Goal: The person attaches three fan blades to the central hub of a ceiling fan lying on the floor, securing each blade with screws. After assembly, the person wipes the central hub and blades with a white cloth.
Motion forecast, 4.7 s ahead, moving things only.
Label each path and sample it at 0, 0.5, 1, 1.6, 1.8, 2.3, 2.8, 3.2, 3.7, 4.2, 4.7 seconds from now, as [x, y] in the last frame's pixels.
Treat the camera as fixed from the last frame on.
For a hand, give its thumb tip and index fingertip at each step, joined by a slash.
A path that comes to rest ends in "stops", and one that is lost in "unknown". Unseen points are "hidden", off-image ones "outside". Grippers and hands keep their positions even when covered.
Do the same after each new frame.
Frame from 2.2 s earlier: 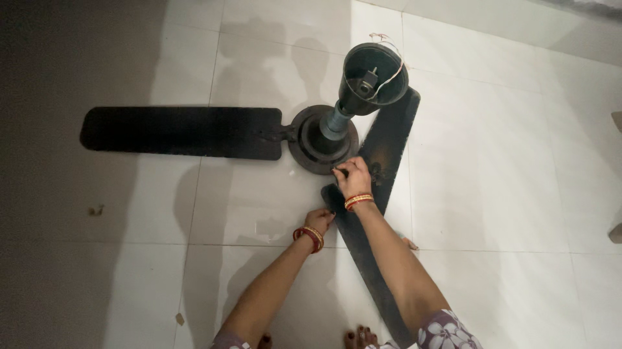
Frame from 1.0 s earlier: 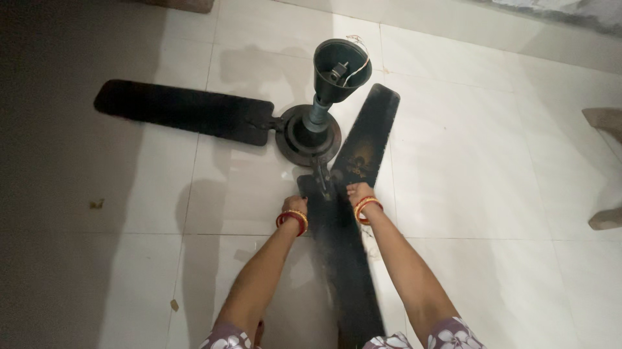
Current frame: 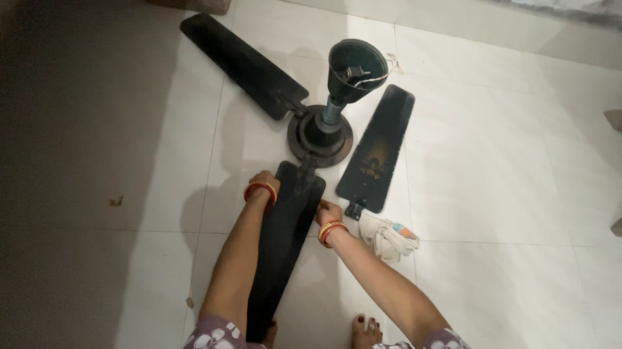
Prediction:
black ceiling fan body with two blades: [320, 135] [320, 134] [318, 135] [307, 150] [301, 150] stops
black fan blade: [378, 149] [378, 149] [378, 149] [378, 149] [378, 149] [378, 149] [379, 144] [376, 137] [384, 130] [402, 138] [395, 153]
left hand: [273, 181]/[269, 184] [277, 179]/[272, 184] [277, 179]/[272, 182] [253, 192]/[249, 194] [244, 192]/[239, 194] [240, 201]/[237, 196] [279, 182]/[275, 179] [334, 207]/[321, 201] [352, 205]/[349, 198] [332, 180]/[328, 187] [319, 186]/[324, 180]
right hand: [318, 207]/[312, 198] [317, 213]/[317, 200] [322, 214]/[317, 207] [289, 234]/[291, 227] [279, 236]/[279, 230] [288, 232]/[280, 230] [377, 192]/[381, 181] [345, 184]/[376, 173] [344, 169]/[378, 168] [388, 168]/[389, 162] [355, 177]/[360, 169]

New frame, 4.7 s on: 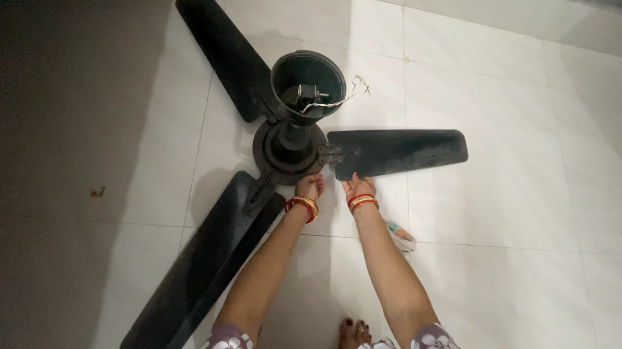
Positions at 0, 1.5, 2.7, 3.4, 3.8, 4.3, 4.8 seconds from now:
black fan blade: [397, 152] [417, 136] [415, 145] stops
left hand: [316, 180]/[322, 175] [333, 160]/[335, 163] [337, 163]/[341, 165] [340, 165]/[343, 166] [339, 165]/[344, 165] [340, 163]/[344, 165] [336, 179]/[335, 173]
right hand: [354, 174]/[360, 165] [352, 156]/[351, 151] [344, 144]/[341, 139] [337, 143]/[336, 140] [337, 146]/[335, 143] stops

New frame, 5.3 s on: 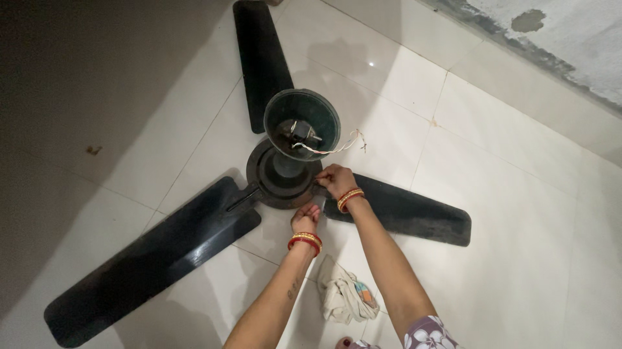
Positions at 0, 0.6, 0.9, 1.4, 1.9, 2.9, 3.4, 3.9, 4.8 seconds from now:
black fan blade: [398, 209] [396, 207] [396, 207] [396, 207] [391, 219] [394, 218] [391, 221] [389, 217] [389, 214]
left hand: [311, 212]/[311, 203] [310, 205]/[314, 197] [308, 205]/[314, 194] [328, 212]/[324, 211] [321, 208]/[323, 210] [321, 208]/[321, 208] [321, 209]/[320, 206] [321, 207]/[326, 210] [322, 209]/[326, 207]
right hand: [320, 182]/[321, 178] [318, 203]/[315, 198] [320, 213]/[316, 204] [319, 181]/[318, 176] [322, 176]/[320, 174] [318, 171]/[319, 171] [319, 175]/[320, 173] [321, 183]/[315, 178] [308, 189]/[313, 186]

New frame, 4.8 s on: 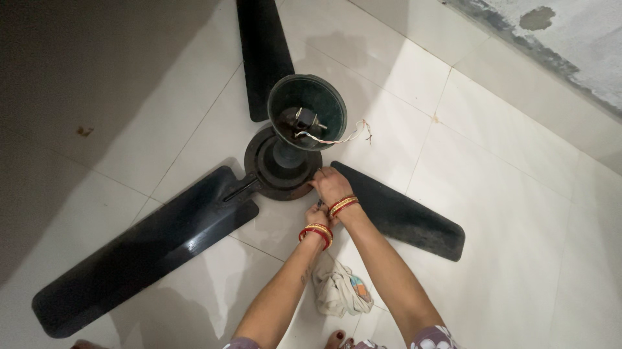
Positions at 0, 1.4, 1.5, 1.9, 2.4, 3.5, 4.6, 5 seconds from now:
white cloth: [341, 287] [341, 287] [341, 287] [341, 287] [341, 287] [335, 285] [325, 223] [308, 183]
left hand: [325, 204]/[329, 202] [323, 184]/[317, 175] [321, 181]/[318, 172] [323, 189]/[316, 167] [322, 188]/[311, 167] [316, 188]/[311, 167] [308, 185]/[316, 167] [284, 191]/[288, 183]
right hand: [313, 183]/[318, 181] [328, 174]/[332, 167] [330, 176]/[333, 168] [341, 190]/[341, 180] [344, 206]/[344, 195] [334, 296]/[336, 278] [327, 225]/[329, 206] [310, 195]/[318, 177]

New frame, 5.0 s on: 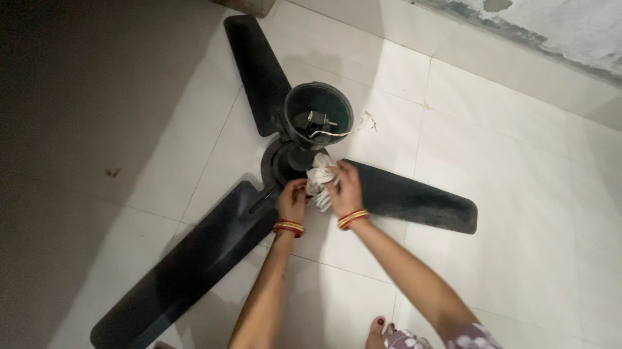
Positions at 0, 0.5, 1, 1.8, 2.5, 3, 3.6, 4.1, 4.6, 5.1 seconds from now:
white cloth: [322, 180] [294, 201] [275, 208] [294, 180] [316, 181] [312, 186] [303, 173] [304, 201] [311, 185] [320, 174]
left hand: [304, 188]/[306, 181] [287, 214]/[288, 195] [269, 209]/[277, 205] [289, 196]/[291, 185] [310, 199]/[311, 187] [312, 209]/[307, 192] [288, 184]/[293, 176] [294, 212]/[297, 208] [293, 202]/[302, 190] [303, 193]/[312, 185]
right hand: [329, 186]/[333, 168] [308, 210]/[297, 198] [292, 217]/[280, 207] [306, 210]/[294, 200] [322, 164]/[315, 155] [315, 204]/[312, 187] [316, 188]/[311, 177] [313, 219]/[307, 206] [320, 199]/[315, 185] [332, 192]/[325, 175]

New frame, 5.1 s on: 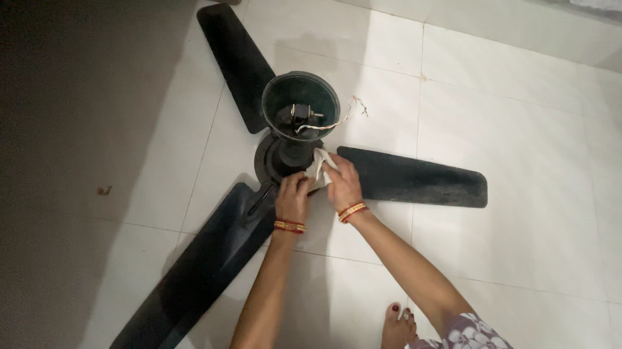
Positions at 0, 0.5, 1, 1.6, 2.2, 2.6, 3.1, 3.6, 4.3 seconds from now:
white cloth: [319, 169] [315, 185] [278, 186] [320, 178] [320, 205] [320, 207] [320, 203] [309, 181] hidden
left hand: [304, 189]/[312, 180] [301, 204]/[307, 199] [273, 196]/[274, 186] [311, 201]/[315, 188] [310, 209]/[315, 194] [309, 209]/[315, 195] [308, 205]/[309, 190] [301, 202]/[307, 188] [302, 194]/[298, 180]
right hand: [334, 184]/[325, 168] [326, 200]/[317, 189] [296, 209]/[282, 197] [334, 186]/[323, 173] [330, 187]/[328, 180] [327, 172]/[326, 171] [318, 178]/[328, 179] [325, 193]/[316, 180] [333, 142]/[330, 119]

